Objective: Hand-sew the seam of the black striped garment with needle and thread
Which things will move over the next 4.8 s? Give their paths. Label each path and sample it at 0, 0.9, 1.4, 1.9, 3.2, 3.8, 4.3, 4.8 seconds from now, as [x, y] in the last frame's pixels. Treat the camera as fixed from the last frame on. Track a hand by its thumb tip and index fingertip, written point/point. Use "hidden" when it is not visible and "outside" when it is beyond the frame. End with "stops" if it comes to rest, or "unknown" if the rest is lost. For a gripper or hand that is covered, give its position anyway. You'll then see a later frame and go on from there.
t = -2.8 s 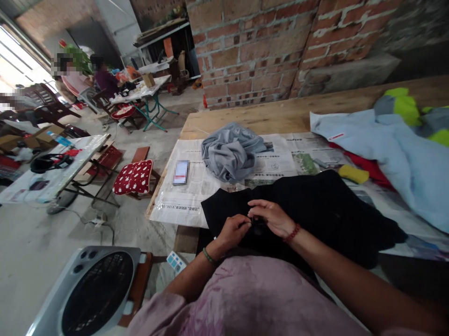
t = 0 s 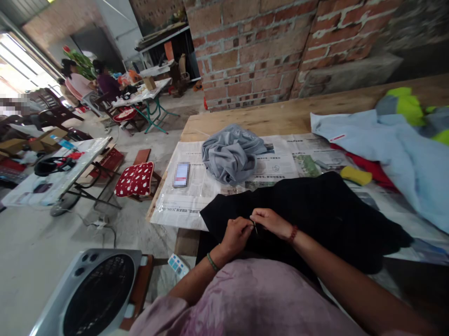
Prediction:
left hand: [250, 226]/[253, 228] [250, 223]/[253, 226] [252, 226]/[255, 227] [258, 220]/[256, 209] [253, 226]/[259, 228] [257, 232]/[258, 229] [256, 230]/[261, 229] [253, 227]/[256, 229]
right hand: [249, 216]/[257, 222] [258, 231]/[254, 226] [260, 229]/[257, 228] [265, 234]/[258, 235] [267, 235]/[262, 236] stops

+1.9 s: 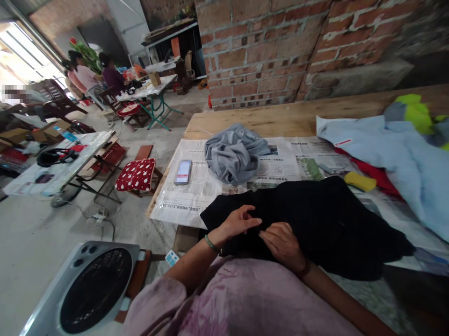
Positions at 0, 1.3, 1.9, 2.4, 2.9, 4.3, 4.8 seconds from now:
sewing needle with dark thread: [260, 232] [262, 233] [260, 227] [261, 228] [261, 230] [256, 223] [255, 222]
left hand: [259, 221]/[257, 209] [254, 226]/[260, 228] [258, 232]/[259, 229] [256, 230]/[261, 229] [254, 227]/[257, 229] [255, 228]/[255, 229] [251, 228]/[253, 230]
right hand: [265, 235]/[259, 236] [267, 236]/[263, 237] [269, 235]/[265, 235] [268, 233]/[266, 235] [268, 233]/[265, 236] [261, 221]/[255, 218] [259, 222]/[257, 224]

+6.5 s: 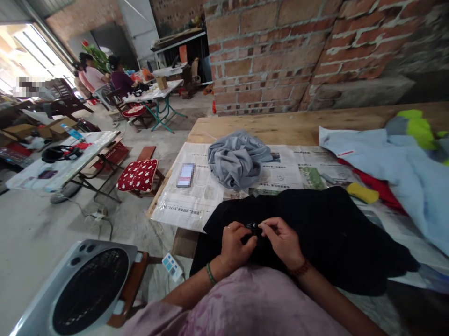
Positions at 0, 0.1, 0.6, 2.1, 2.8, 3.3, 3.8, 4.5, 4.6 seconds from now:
black garment: [309, 231] [309, 233] [309, 233] [301, 239] [305, 237] [308, 237] [306, 236] [309, 234] [310, 233]
sewing needle with dark thread: [258, 227] [258, 230] [255, 230] [248, 213] [290, 226] [292, 299] [296, 305] [311, 254] [314, 257]
left hand: [253, 237]/[253, 234] [254, 235]/[256, 234] [254, 233]/[257, 239] [249, 237]/[251, 231] [250, 246]/[251, 242] [241, 239]/[250, 239] [261, 241]/[278, 240] [251, 215]/[255, 215] [253, 216]/[257, 216]
right hand: [261, 224]/[262, 226] [261, 226]/[262, 227] [260, 229]/[259, 230] [250, 211]/[245, 209] [308, 215]/[304, 213] [314, 317]/[309, 332] [315, 317]/[310, 331] [325, 253]/[317, 249] [330, 256]/[322, 252]

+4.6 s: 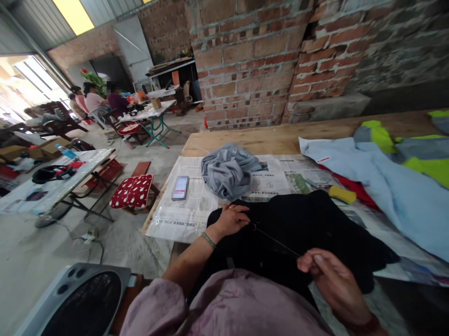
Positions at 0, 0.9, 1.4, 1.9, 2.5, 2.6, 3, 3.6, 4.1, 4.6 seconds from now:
sewing needle with dark thread: [302, 257] [266, 233] [297, 240] [304, 245] [255, 238] [255, 240] [253, 245] [255, 230] [261, 222] [254, 233]
left hand: [246, 223]/[250, 223] [245, 225]/[249, 226] [243, 224]/[248, 224] [243, 225]/[248, 225] [233, 225]/[236, 218] [236, 230]/[239, 227] [248, 245]/[251, 243] [244, 253]/[237, 235] [220, 231]/[231, 221] [219, 237]/[226, 224]
right hand: [314, 254]/[308, 252] [264, 234]/[263, 241] [297, 247]/[290, 246] [305, 256]/[296, 251] [252, 245]/[258, 254] [252, 247]/[257, 255] [247, 251]/[246, 258] [254, 236]/[250, 236] [260, 230]/[257, 232] [256, 241]/[252, 243]

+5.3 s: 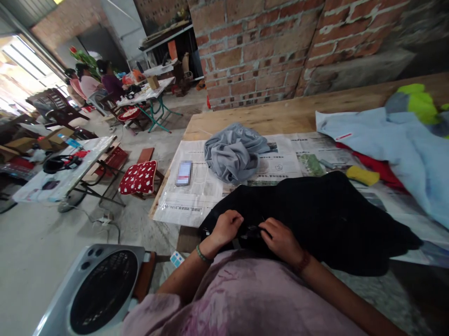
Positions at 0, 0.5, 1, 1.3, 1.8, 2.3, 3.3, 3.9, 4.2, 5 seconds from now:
sewing needle with dark thread: [261, 224] [261, 226] [265, 220] [267, 217] [261, 222] [259, 197] [213, 243] stops
left hand: [242, 217]/[244, 222] [247, 222]/[248, 226] [241, 219]/[240, 221] [240, 222]/[240, 219] [238, 223]/[238, 219] [248, 246]/[246, 218] [245, 231]/[249, 230] stops
right hand: [263, 229]/[258, 230] [263, 229]/[258, 230] [264, 228]/[260, 229] [263, 227]/[259, 222] [266, 222]/[265, 206] [256, 203]/[255, 203] [265, 196]/[264, 191] [254, 226]/[255, 231] [254, 223]/[254, 226] [269, 221]/[266, 219]

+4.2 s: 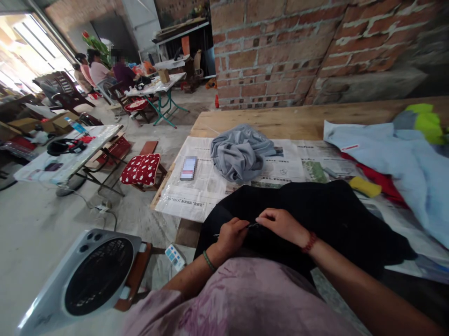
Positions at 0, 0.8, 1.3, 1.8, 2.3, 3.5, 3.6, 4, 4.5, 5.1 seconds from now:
sewing needle with dark thread: [217, 235] [217, 235] [217, 236] [219, 236] [273, 208] [288, 220] [290, 218] [274, 217] [267, 224] [266, 225]
left hand: [246, 228]/[251, 224] [246, 228]/[250, 224] [247, 228]/[251, 225] [256, 234]/[258, 231] [257, 235]/[262, 232] [253, 214]/[249, 215] [249, 211]/[247, 209] [251, 213]/[249, 208] [242, 208]/[244, 201] [247, 212]/[248, 205]
right hand: [258, 220]/[257, 223] [274, 219]/[270, 217] [279, 228]/[281, 235] [288, 216]/[283, 217] [286, 207]/[287, 203] [302, 210]/[296, 202] [304, 207]/[299, 199] [282, 209]/[276, 202] [272, 220]/[264, 216] [275, 222]/[266, 218]

